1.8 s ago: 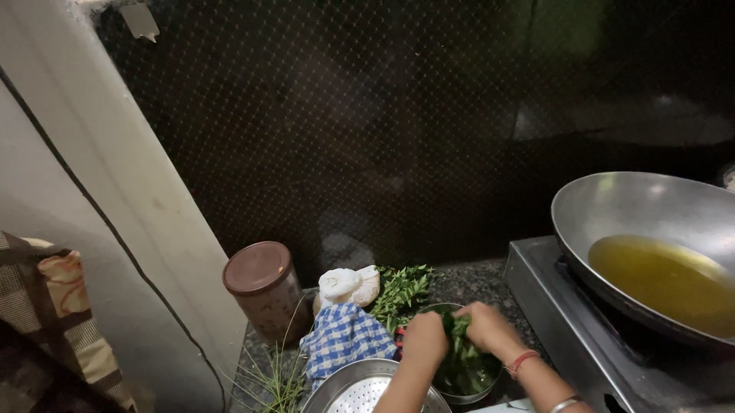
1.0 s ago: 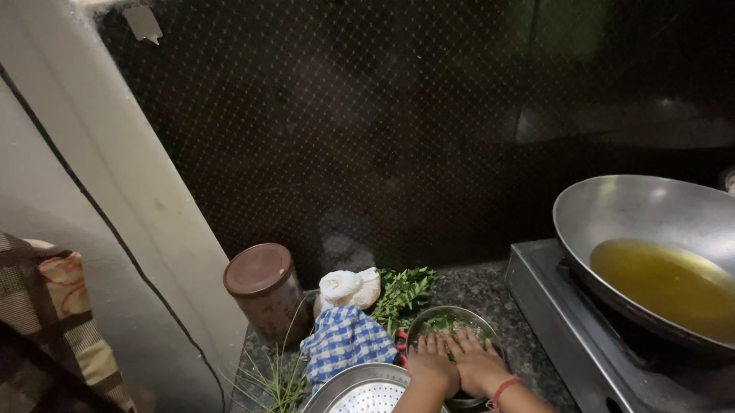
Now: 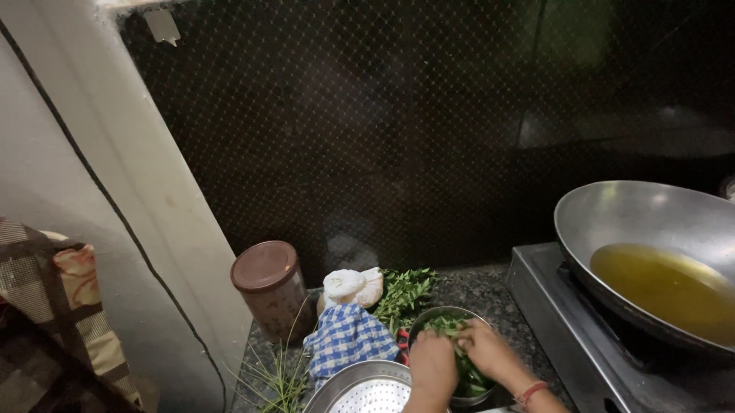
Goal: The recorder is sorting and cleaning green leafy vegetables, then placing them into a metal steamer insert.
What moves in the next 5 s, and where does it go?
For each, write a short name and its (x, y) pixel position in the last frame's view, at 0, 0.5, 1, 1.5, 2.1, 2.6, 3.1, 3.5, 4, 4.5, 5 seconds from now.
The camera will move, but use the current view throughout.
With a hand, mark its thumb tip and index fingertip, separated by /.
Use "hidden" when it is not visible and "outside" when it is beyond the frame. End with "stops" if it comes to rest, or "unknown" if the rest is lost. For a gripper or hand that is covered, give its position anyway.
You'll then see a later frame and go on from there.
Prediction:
perforated steel steamer insert: (373, 397) (373, 397) (373, 397) (373, 397) (373, 397) (373, 397) (373, 397) (373, 397) (373, 397) (373, 397) (420, 396)
washed green curry leaves: (457, 350) (457, 354) (449, 336) (457, 350) (459, 353) (452, 358) stops
left hand: (443, 355)/(437, 340) (438, 339)/(443, 337) (449, 357)/(440, 329) (454, 366)/(440, 332) (444, 352)/(441, 328) (425, 323)/(447, 331) (426, 328)/(433, 332) (399, 318)/(430, 329) (375, 354)/(372, 344) (394, 374)/(388, 358) (369, 381)/(349, 353)
right hand: (464, 347)/(458, 342) (475, 351)/(462, 334) (463, 360)/(457, 326) (461, 354)/(463, 332) (458, 337)/(457, 332) (451, 336)/(454, 328) (458, 346)/(464, 336) (466, 355)/(460, 350) (461, 352)/(463, 346) (417, 383)/(419, 365) (471, 365)/(473, 350)

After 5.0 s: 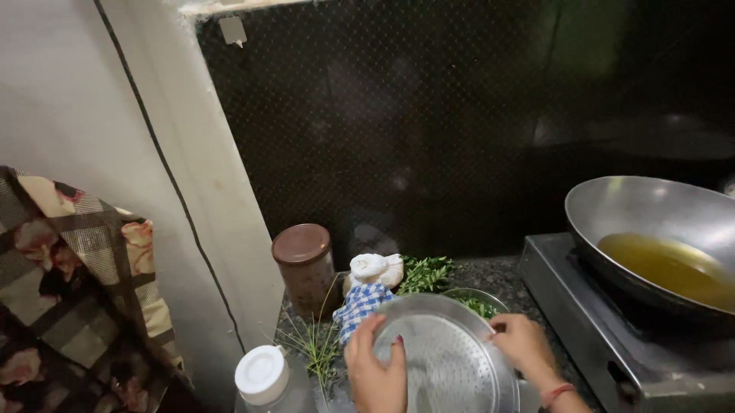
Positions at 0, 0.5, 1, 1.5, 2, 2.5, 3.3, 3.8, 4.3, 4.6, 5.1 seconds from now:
perforated steel steamer insert: (440, 361) (392, 325) (388, 321) (397, 326) (395, 325) (403, 325) (409, 327) stops
washed green curry leaves: (477, 307) (477, 307) (461, 313) (463, 310) (462, 312) (471, 318) (413, 302) (414, 307) (417, 313) stops
left hand: (396, 343)/(378, 319) (366, 334)/(334, 328) (367, 333)/(324, 324) (378, 333)/(336, 321) (380, 328)/(331, 323) (383, 331)/(336, 322) (387, 330)/(349, 324) (387, 327)/(348, 324) stops
right hand: (485, 340)/(487, 328) (466, 300)/(469, 299) (444, 341)/(446, 326) (468, 362)/(461, 330) (486, 352)/(471, 339) (494, 318)/(478, 309) (423, 318)/(410, 290) (429, 321)/(427, 297) (436, 336)/(422, 315) (431, 332)/(434, 311) (429, 337)/(426, 322)

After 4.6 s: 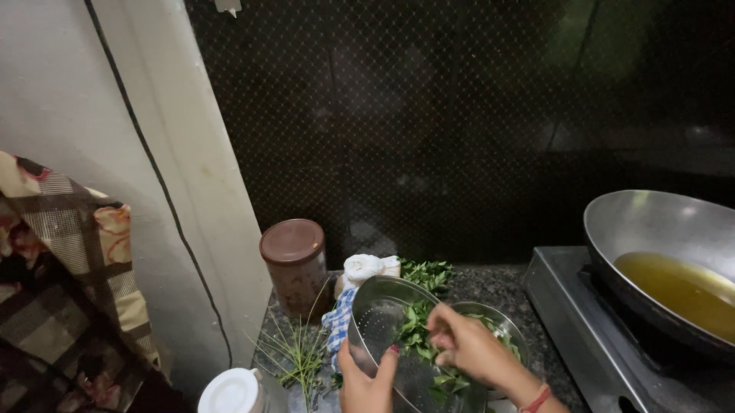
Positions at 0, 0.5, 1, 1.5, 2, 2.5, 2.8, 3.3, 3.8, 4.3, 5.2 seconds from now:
right hand: (436, 356)/(440, 332) (434, 362)/(432, 345) (440, 371)/(428, 352) (426, 359)/(450, 351) (441, 355)/(448, 349) (436, 361)/(439, 352) (438, 351)/(439, 348) (436, 356)/(439, 356) (451, 368)/(444, 349) (441, 348)/(448, 348) (449, 375)/(449, 356)

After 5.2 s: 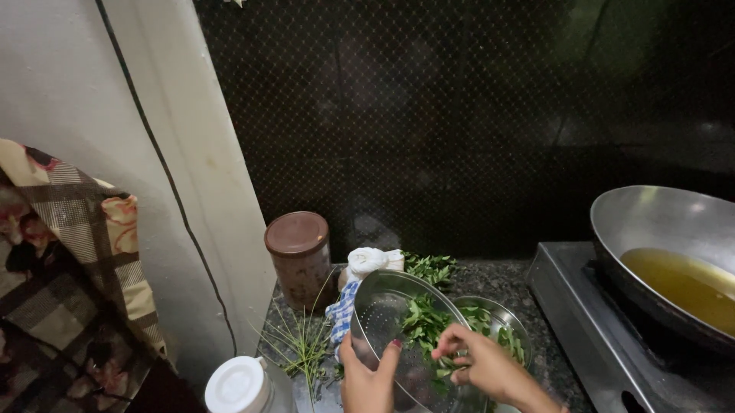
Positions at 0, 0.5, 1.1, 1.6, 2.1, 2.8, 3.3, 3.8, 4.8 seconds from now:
right hand: (452, 370)/(452, 351) (444, 365)/(457, 361) (458, 329)/(448, 308) (453, 336)/(454, 320) (480, 373)/(484, 350) (506, 345)/(493, 343) (522, 314)/(495, 306) (468, 301)/(469, 280) (442, 318)/(434, 304)

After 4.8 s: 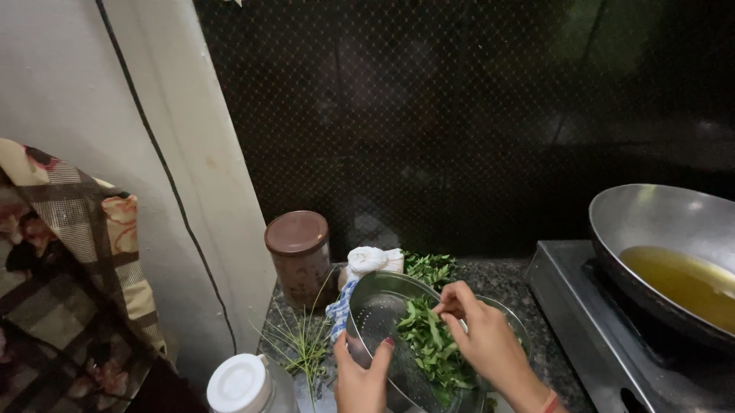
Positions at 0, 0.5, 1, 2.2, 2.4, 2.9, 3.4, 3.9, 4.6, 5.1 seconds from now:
right hand: (444, 318)/(436, 304) (437, 333)/(426, 322) (428, 346)/(431, 321) (447, 354)/(446, 343) (451, 341)/(441, 315) (449, 334)/(447, 321) (479, 373)/(478, 358) (497, 351)/(490, 346) (491, 307)/(486, 302) (438, 306)/(432, 297)

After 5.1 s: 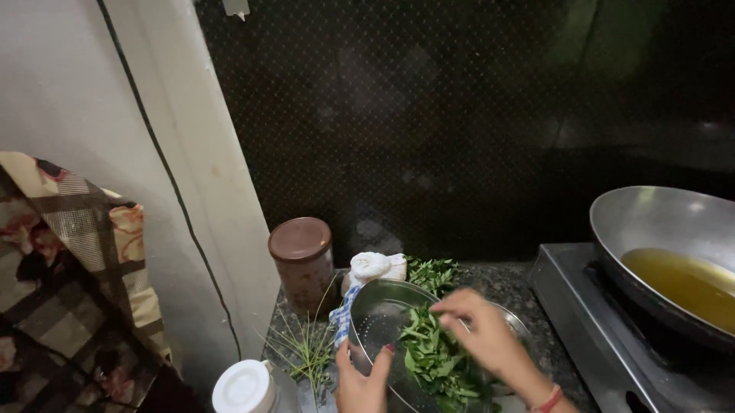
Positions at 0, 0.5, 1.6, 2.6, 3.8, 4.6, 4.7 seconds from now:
right hand: (445, 313)/(438, 305) (438, 340)/(431, 329) (471, 359)/(463, 343) (495, 366)/(491, 362) (500, 385)/(495, 340) (490, 338)/(489, 331) (484, 317)/(487, 308)

